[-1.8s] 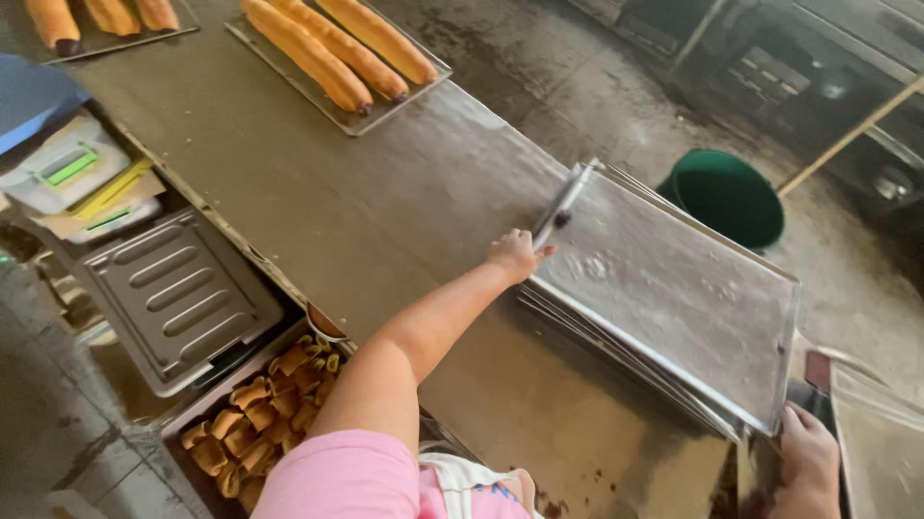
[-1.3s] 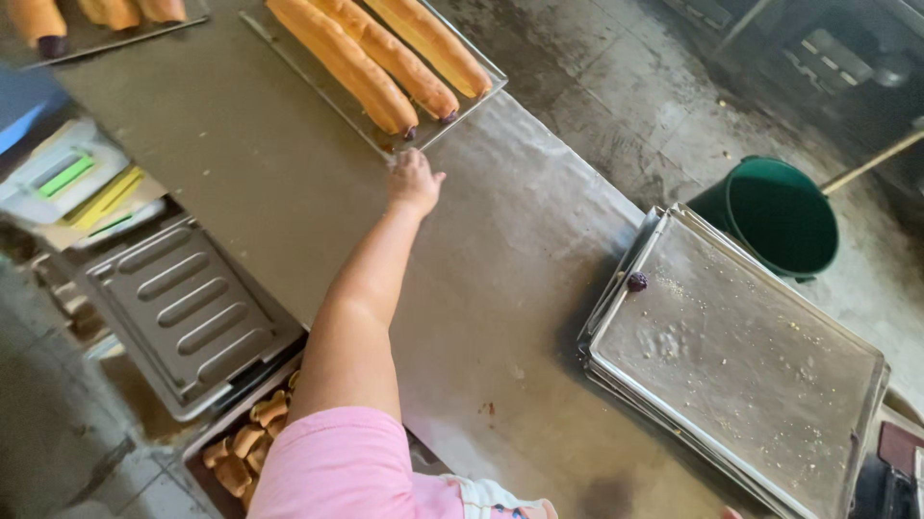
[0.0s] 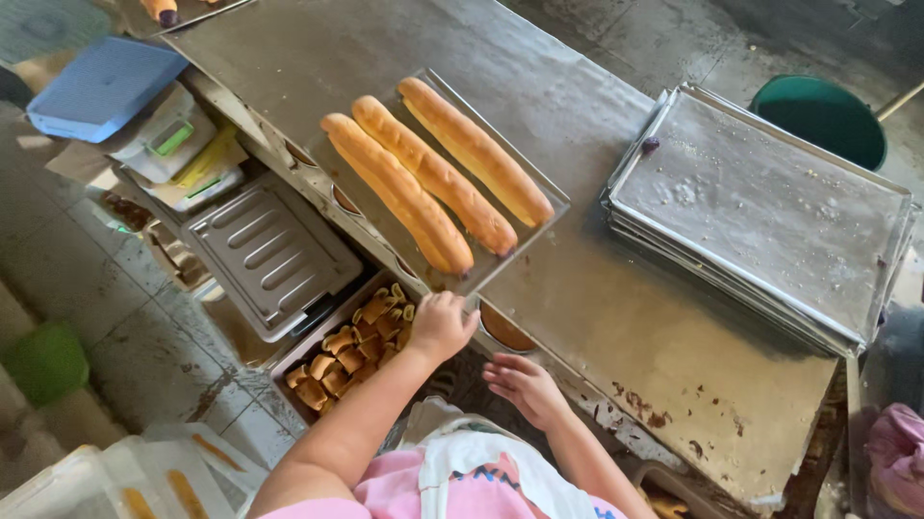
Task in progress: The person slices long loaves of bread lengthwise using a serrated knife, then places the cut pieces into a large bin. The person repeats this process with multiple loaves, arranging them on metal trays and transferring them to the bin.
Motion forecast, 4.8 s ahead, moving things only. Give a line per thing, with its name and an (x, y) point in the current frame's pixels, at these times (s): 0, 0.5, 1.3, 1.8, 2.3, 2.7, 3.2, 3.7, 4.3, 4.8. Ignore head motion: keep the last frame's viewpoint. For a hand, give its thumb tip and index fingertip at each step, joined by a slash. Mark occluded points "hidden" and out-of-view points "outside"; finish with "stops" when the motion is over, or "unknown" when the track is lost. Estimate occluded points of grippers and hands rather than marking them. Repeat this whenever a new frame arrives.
metal baking tray with three loaves: (437, 177) (443, 224) (595, 329) stops
metal baking tray with three loaves: (180, 10) (180, 10) (180, 10) (180, 10) (180, 10) (180, 10) (180, 10) outside (197, 8) (311, 147)
long golden bread loaf: (399, 193) (403, 233) (581, 373) stops
long golden bread loaf: (435, 174) (440, 214) (602, 330) stops
left hand: (476, 314)/(463, 302) (359, 255)/(359, 255) (486, 414)/(481, 401) (316, 502)/(302, 478) outside (173, 431)/(175, 426) (158, 191)/(166, 191) (202, 96)/(202, 89) (187, 74)/(196, 80) (253, 168)/(262, 164)
right hand: (507, 368)/(497, 358) (463, 334)/(459, 327) outside/(689, 515) (395, 468)/(400, 434) (289, 443)/(294, 397) (249, 352)/(249, 323) (239, 222)/(246, 214) (211, 124)/(224, 130) (245, 107)/(242, 106) (325, 252)/(321, 249)

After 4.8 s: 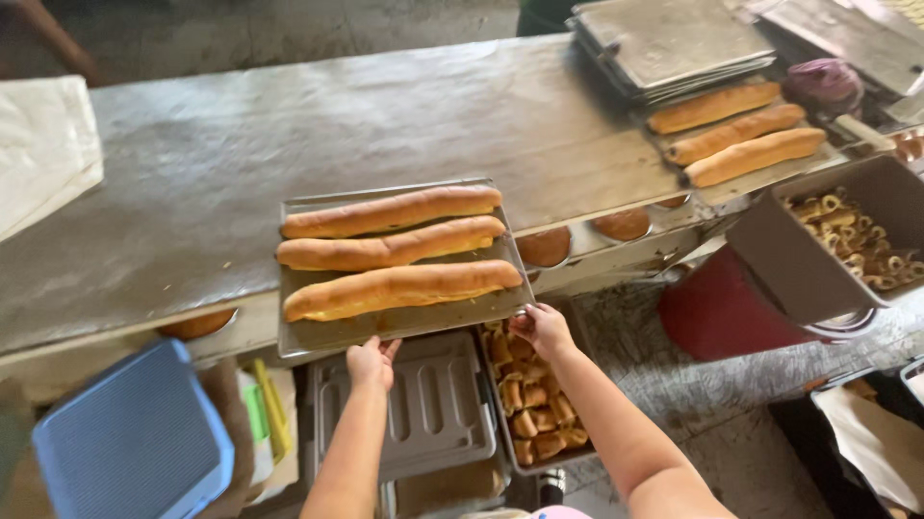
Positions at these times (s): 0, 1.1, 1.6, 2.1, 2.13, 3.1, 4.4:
metal baking tray with three loaves: (400, 262) (492, 188) stops
long golden bread loaf: (755, 154) (755, 154) (755, 154) (755, 154) (755, 154) (723, 160) (753, 144)
left hand: (375, 333)/(373, 324) (579, 418)/(575, 412) (674, 359)/(667, 352) (702, 285)/(695, 273) (699, 279)/(692, 268) (626, 205)/(613, 184) (631, 206)/(630, 179)
right hand: (528, 303)/(522, 304) (720, 444)/(713, 433) (759, 386)/(748, 373) (780, 318)/(769, 308) (777, 313)/(765, 304) (741, 167)/(736, 153) (712, 169)/(706, 147)

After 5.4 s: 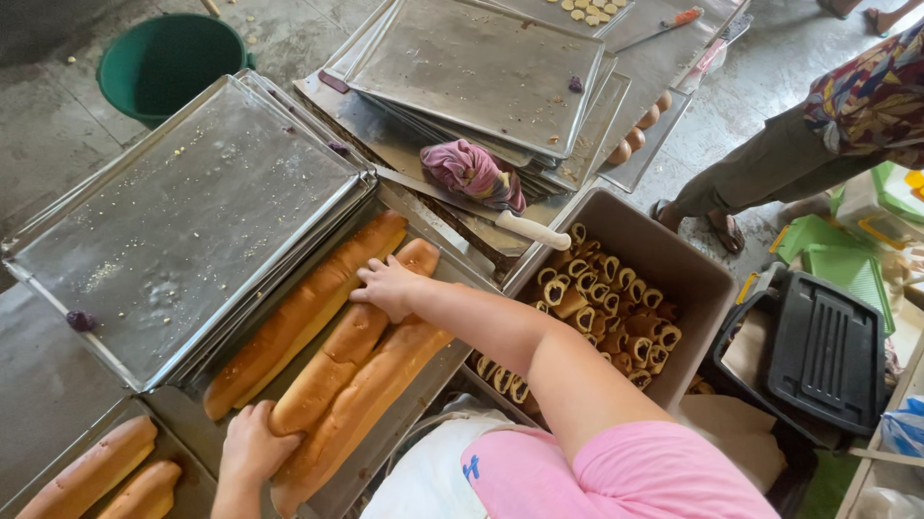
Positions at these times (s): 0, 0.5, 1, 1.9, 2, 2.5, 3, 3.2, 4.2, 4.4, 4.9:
long golden bread loaf: (368, 396) (368, 396) (368, 396) (354, 388) (357, 394) (387, 399) (388, 398) (390, 403) (394, 426) (402, 401) (406, 392)
long golden bread loaf: (346, 346) (353, 353) (347, 350) (261, 405) (261, 405) (261, 405) (261, 405) (261, 405) (352, 371) (352, 355) (352, 355)
left hand: (298, 436)/(275, 401) (288, 450)/(278, 430) (299, 441)/(280, 416) (329, 463)/(298, 422) (329, 464)/(300, 427) (357, 491)/(330, 459) (348, 502)/(319, 472) (356, 498)/(321, 464) (314, 453)/(282, 408) (358, 483)/(318, 427) (364, 476)/(338, 432)
right hand: (394, 318)/(352, 299) (393, 310)/(374, 308) (398, 313)/(370, 299) (425, 366)/(376, 337) (426, 369)/(380, 339) (443, 381)/(395, 358) (465, 360)/(418, 332) (464, 365)/(414, 334) (437, 323)/(402, 294) (471, 367)/(424, 330) (484, 357)/(437, 328)

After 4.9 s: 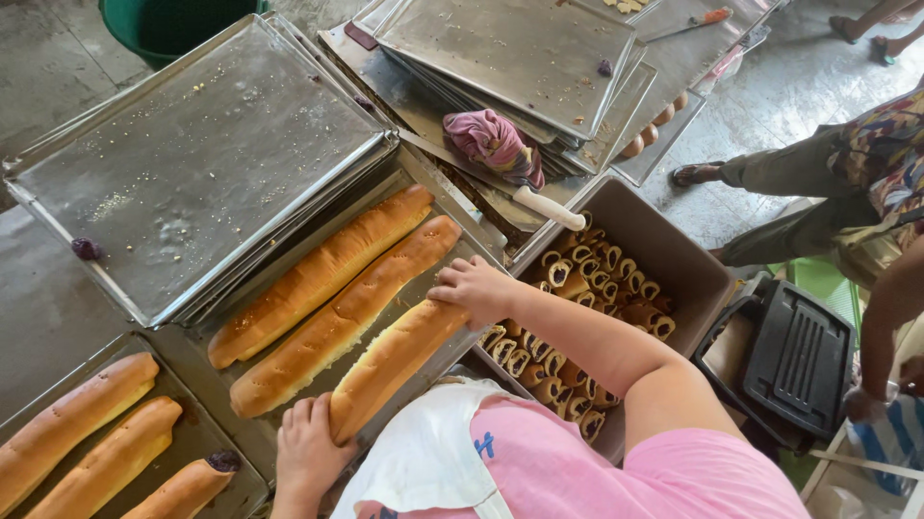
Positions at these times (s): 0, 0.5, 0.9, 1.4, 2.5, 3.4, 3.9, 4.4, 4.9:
long golden bread loaf: (396, 358) (397, 346) (391, 339) (382, 336) (389, 322) (376, 328) (378, 329) (384, 320) (379, 327)
white-handled serrated knife: (495, 182) (495, 182) (495, 182) (474, 183) (469, 301) (421, 358) (418, 374) (468, 350) (456, 363)
left hand: (349, 437)/(325, 393) (356, 439)/(316, 385) (346, 442)/(309, 389) (340, 427)/(296, 387) (343, 414)/(296, 384) (332, 421)/(282, 393) (331, 418)/(282, 388) (334, 415)/(285, 388) (269, 401)/(273, 383)
right hand: (476, 326)/(431, 295) (474, 314)/(444, 265) (484, 322)/(472, 276) (528, 223)/(528, 190) (535, 424)/(541, 401) (538, 443)/(539, 421) (538, 451)/(539, 431) (537, 443)/(536, 419) (528, 464)/(523, 429)

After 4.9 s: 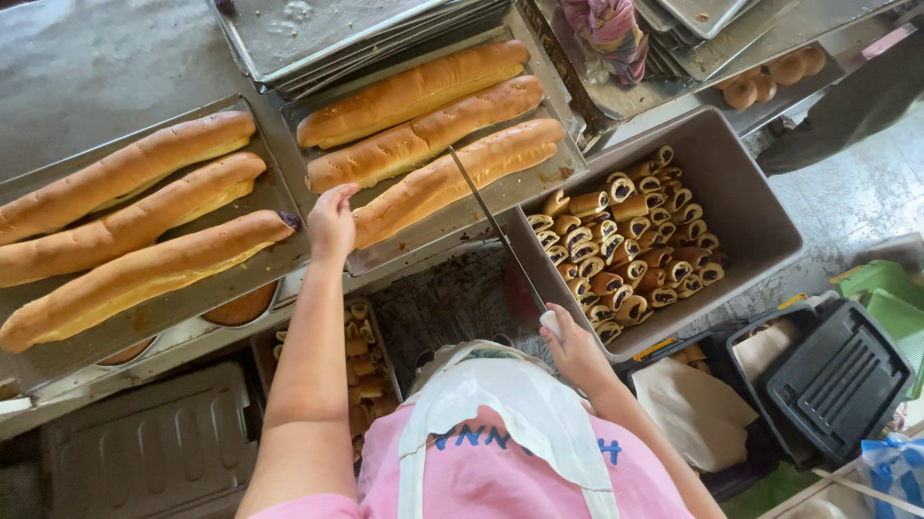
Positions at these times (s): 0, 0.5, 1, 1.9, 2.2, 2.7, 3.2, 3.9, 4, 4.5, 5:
long golden bread loaf: (452, 176) (453, 172) (447, 173) (452, 185) (444, 185) (456, 163) (443, 166) (445, 164) (447, 163) (437, 163) (440, 165)
white-handled serrated knife: (505, 242) (499, 238) (494, 234) (500, 234) (506, 259) (479, 244) (449, 244) (454, 266) (435, 258) (405, 237) (506, 233)
left hand: (344, 201)/(351, 187) (454, 200)/(433, 154) (456, 201)/(433, 154) (453, 211)/(440, 167) (448, 211)/(434, 168) (417, 215)/(393, 170) (417, 215)/(393, 174) (365, 189)/(367, 186) (361, 196)/(367, 193) (392, 231)/(366, 192) (389, 233)/(362, 194)
right hand: (544, 330)/(549, 304) (537, 328)/(548, 302) (535, 325)/(545, 299) (527, 317)/(539, 307) (546, 354)/(559, 337) (535, 337)/(542, 315) (511, 330)/(521, 310) (526, 363)/(537, 336) (507, 353)/(517, 328) (470, 320)/(484, 304) (564, 334)/(575, 316)

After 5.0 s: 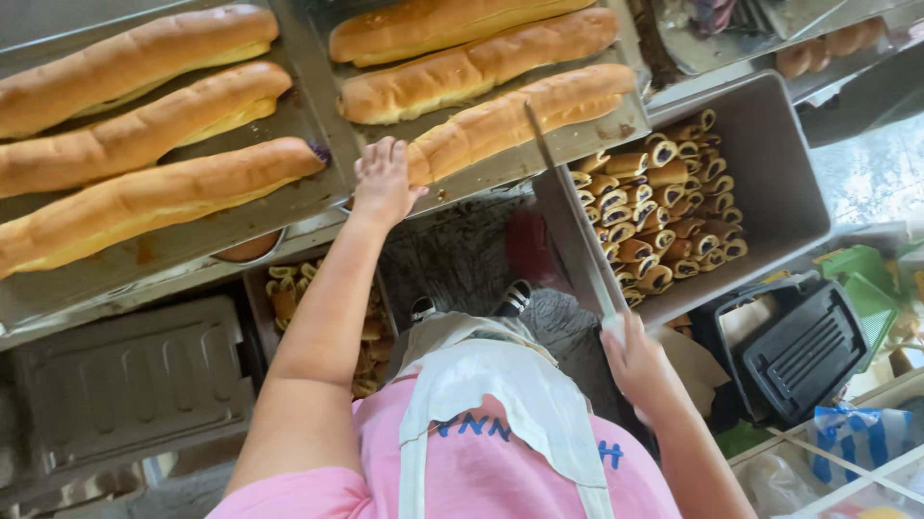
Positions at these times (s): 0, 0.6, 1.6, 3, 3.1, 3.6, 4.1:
long golden bread loaf: (498, 124) (488, 127) (489, 130) (491, 133) (492, 132) (463, 143) (475, 160)
white-handled serrated knife: (575, 223) (585, 187) (603, 241) (626, 221) (657, 243) (670, 22) (712, 23)
left hand: (425, 192)/(402, 142) (525, 152)/(507, 87) (530, 148)/(513, 86) (568, 140)/(559, 81) (566, 142)/(559, 81) (553, 155)/(544, 95) (570, 162)/(572, 105)
right hand: (609, 338)/(622, 318) (612, 295)/(627, 276) (630, 344)/(641, 326) (649, 335)/(660, 322) (689, 344)/(695, 327) (677, 110)/(700, 68) (606, 137)/(606, 92)

